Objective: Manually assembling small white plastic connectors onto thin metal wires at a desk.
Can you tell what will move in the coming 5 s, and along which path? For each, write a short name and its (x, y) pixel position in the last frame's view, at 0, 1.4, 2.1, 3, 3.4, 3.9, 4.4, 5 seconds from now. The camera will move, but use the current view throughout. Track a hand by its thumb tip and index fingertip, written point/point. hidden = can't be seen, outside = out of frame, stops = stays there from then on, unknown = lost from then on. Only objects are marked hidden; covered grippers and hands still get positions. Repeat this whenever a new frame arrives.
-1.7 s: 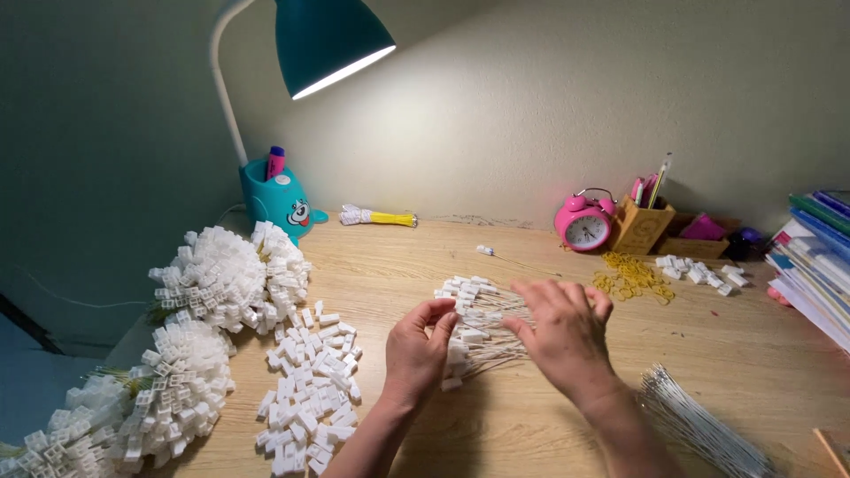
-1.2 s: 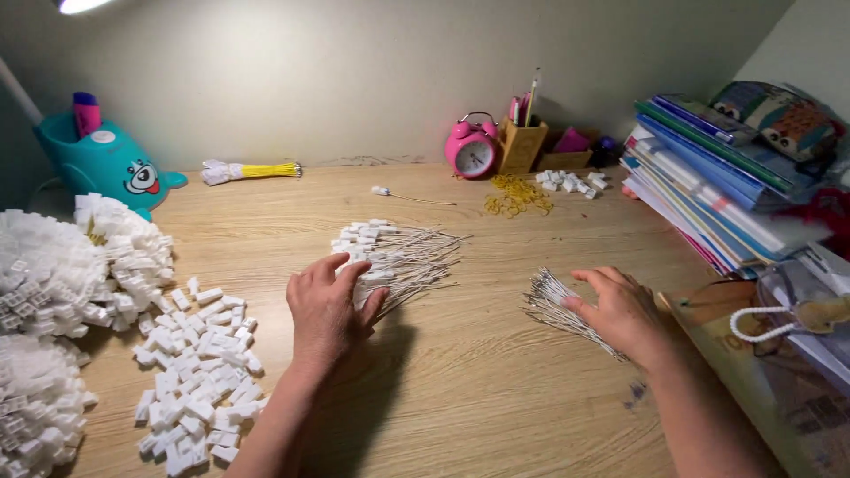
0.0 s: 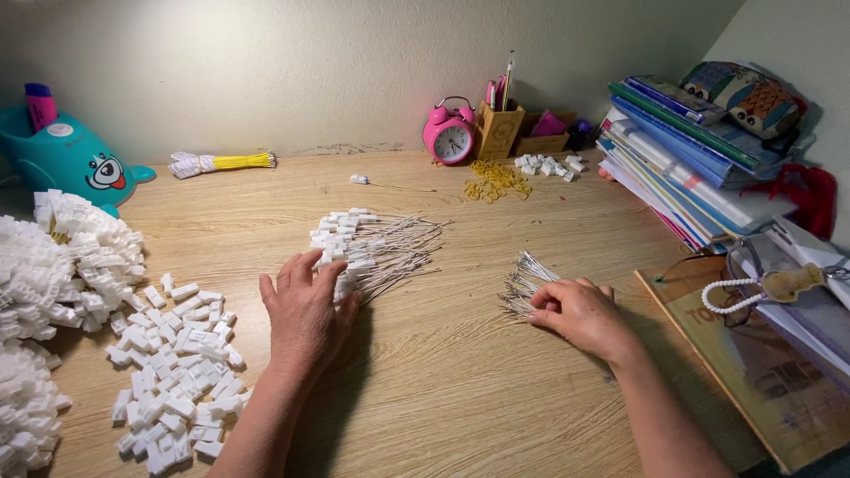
bundle of thin white wires: (534, 268) (547, 257) (479, 191) (418, 197) (414, 208) (427, 206) (438, 209) (430, 215)
pile of loose white connectors: (177, 372) (177, 372) (177, 372) (177, 372) (177, 372) (199, 401) (225, 415) (236, 406)
left hand: (354, 300)/(342, 267) (353, 304)/(344, 271) (313, 281)/(304, 247) (276, 255)/(280, 241) (186, 293)/(208, 305) (260, 295)/(243, 293) (236, 316)/(203, 291) (228, 311)/(160, 295)
right hand: (529, 315)/(534, 309) (552, 276)/(563, 277) (453, 207)/(463, 224) (389, 221)/(386, 224) (392, 242)/(388, 244) (404, 238)/(401, 239) (414, 238)/(409, 234) (408, 247)/(402, 244)

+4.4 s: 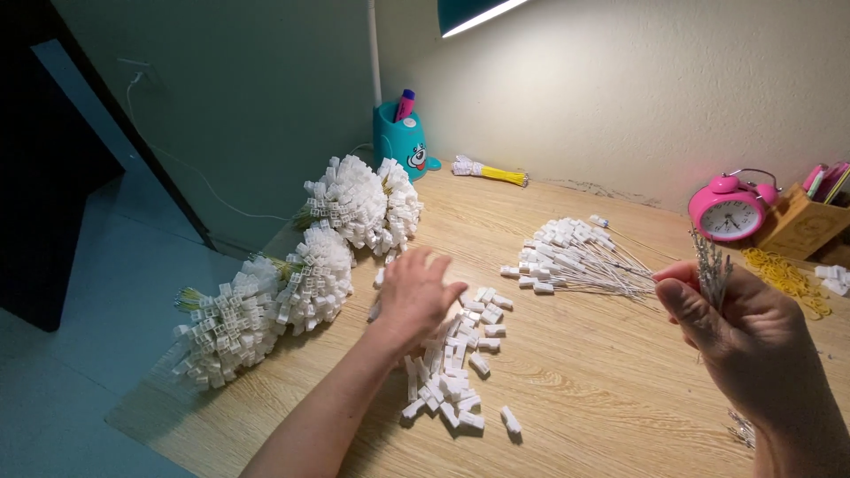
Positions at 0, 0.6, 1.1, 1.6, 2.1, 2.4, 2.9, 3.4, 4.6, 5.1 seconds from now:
bundle of thin white wires: (712, 275) (697, 278) (704, 281) (686, 267) (695, 214) (603, 204) (664, 232) (649, 234) (633, 240) (631, 242)
pile of loose white connectors: (449, 352) (451, 351) (454, 349) (427, 314) stops
small white plastic connector: hidden hidden hidden hidden hidden (538, 199) (568, 239) (570, 242) (570, 243) (573, 249)
left hand: (468, 288)/(451, 260) (462, 281)/(423, 250) (476, 269)/(448, 235) (477, 278)/(476, 264) (506, 299)/(503, 303) (545, 199)/(554, 184) (562, 240)/(568, 233) (560, 237)/(572, 234) (560, 237)/(572, 235) (564, 242)/(577, 239)
right hand: (668, 292)/(663, 287) (656, 298)/(649, 293) (661, 302)/(657, 293) (644, 286)/(641, 288) (659, 216)/(648, 218) (585, 216)/(589, 233) (625, 245)/(627, 245) (625, 250)/(623, 260) (619, 255)/(631, 280) (623, 257)/(630, 281)

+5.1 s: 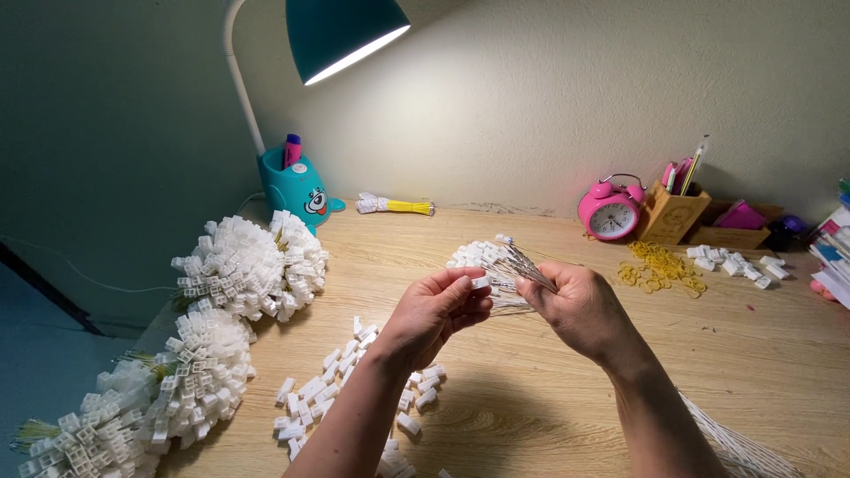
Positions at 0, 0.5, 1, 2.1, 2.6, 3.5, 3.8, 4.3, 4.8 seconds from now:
bundle of thin white wires: (529, 270) (526, 272) (520, 273) (516, 263) (646, 226) (544, 278) (544, 247) (536, 259) (534, 260)
small white plastic connector: (479, 283) (485, 286) (486, 288) (478, 283) (454, 269) hidden hidden hidden hidden
left hand: (470, 279)/(482, 272) (474, 284)/(484, 276) (474, 284)/(484, 277) (472, 278)/(477, 271) (459, 274)/(460, 266) (448, 305)/(455, 292) (471, 256)/(476, 239) (465, 255)/(468, 244) (476, 261)/(476, 249)
right hand: (524, 286)/(535, 308) (524, 289)/(538, 311) (513, 295)/(529, 313) (507, 270)/(511, 292) (624, 229)/(603, 238) (512, 287)/(512, 285) (518, 257)/(519, 266) (519, 274)/(541, 298) (518, 276)/(535, 297)

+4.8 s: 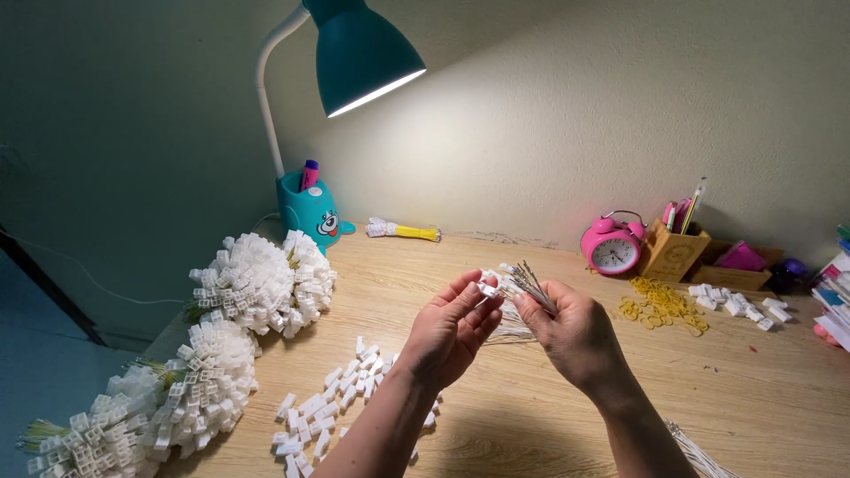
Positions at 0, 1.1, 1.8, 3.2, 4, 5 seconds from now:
bundle of thin white wires: (533, 288) (526, 293) (517, 295) (551, 335) (544, 301) (532, 305)
small white plastic connector: hidden hidden hidden hidden (473, 296) (483, 310)
left hand: (477, 286)/(477, 275) (482, 291)/(484, 278) (489, 296)/(487, 283) (422, 362)/(429, 347) (463, 289)/(478, 289) (469, 296)/(490, 304)
right hand: (517, 303)/(532, 324) (519, 310)/(518, 313) (514, 309)/(510, 311) (533, 328)/(517, 331) (527, 315)/(527, 315) (521, 321)/(529, 328)

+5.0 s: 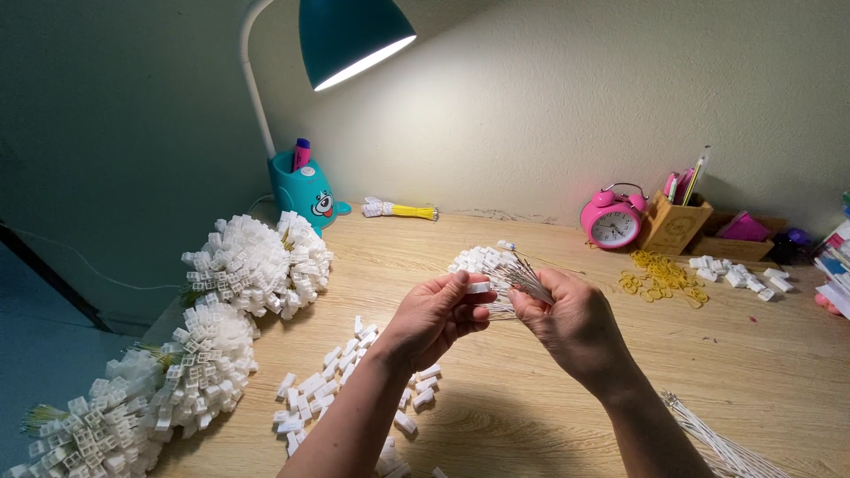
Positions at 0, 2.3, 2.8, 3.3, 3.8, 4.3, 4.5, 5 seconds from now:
bundle of thin white wires: (527, 280) hidden (477, 312) (650, 254) (555, 309) (542, 315) (544, 314) (512, 289)
small white plastic connector: (478, 287) hidden (458, 316) (462, 305) hidden hidden hidden hidden
left hand: (464, 273)/(485, 280) (431, 304)/(435, 299) (454, 311)/(459, 306) (467, 311)/(466, 295) (450, 372)/(441, 359) (441, 372)/(436, 376) (450, 354)/(458, 357) (480, 290)/(485, 291)
right hand: (517, 296)/(525, 303) (478, 293)/(478, 281) (471, 328)/(483, 336) (617, 251)/(599, 260) (539, 312)/(526, 315) (522, 321)/(535, 343) (519, 322)/(540, 345) (500, 307)/(502, 317)

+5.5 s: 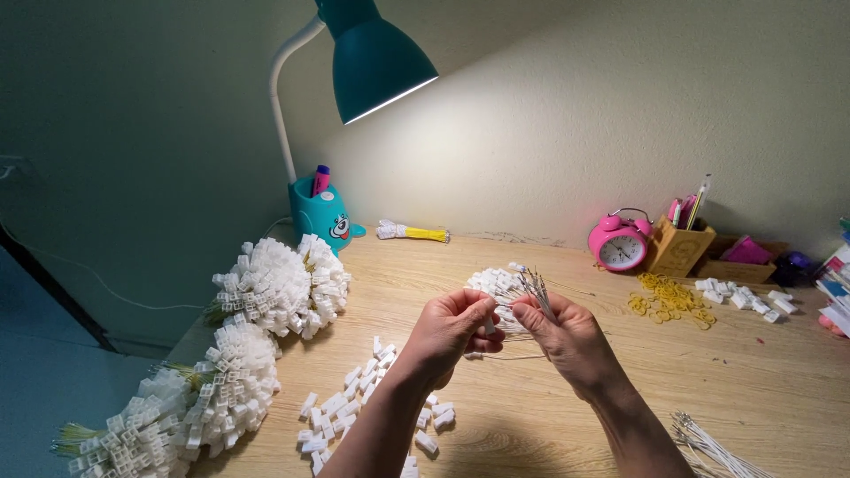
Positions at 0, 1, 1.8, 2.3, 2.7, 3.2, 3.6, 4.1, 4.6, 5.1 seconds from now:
left hand: (494, 298)/(491, 311) (478, 294)/(480, 285) (486, 302)/(482, 281) (487, 307)/(483, 281) (488, 305)/(487, 282) (493, 309)/(488, 284) (495, 308)/(488, 288) (495, 309)/(489, 291) stops
right hand: (516, 308)/(514, 317) (523, 307)/(528, 331) (530, 308)/(534, 330) (529, 312)/(532, 329) (526, 314)/(528, 328) (526, 314)/(529, 327) (525, 315)/(530, 332) (529, 316)/(533, 331) (521, 315)/(523, 331) (519, 317)/(520, 332)

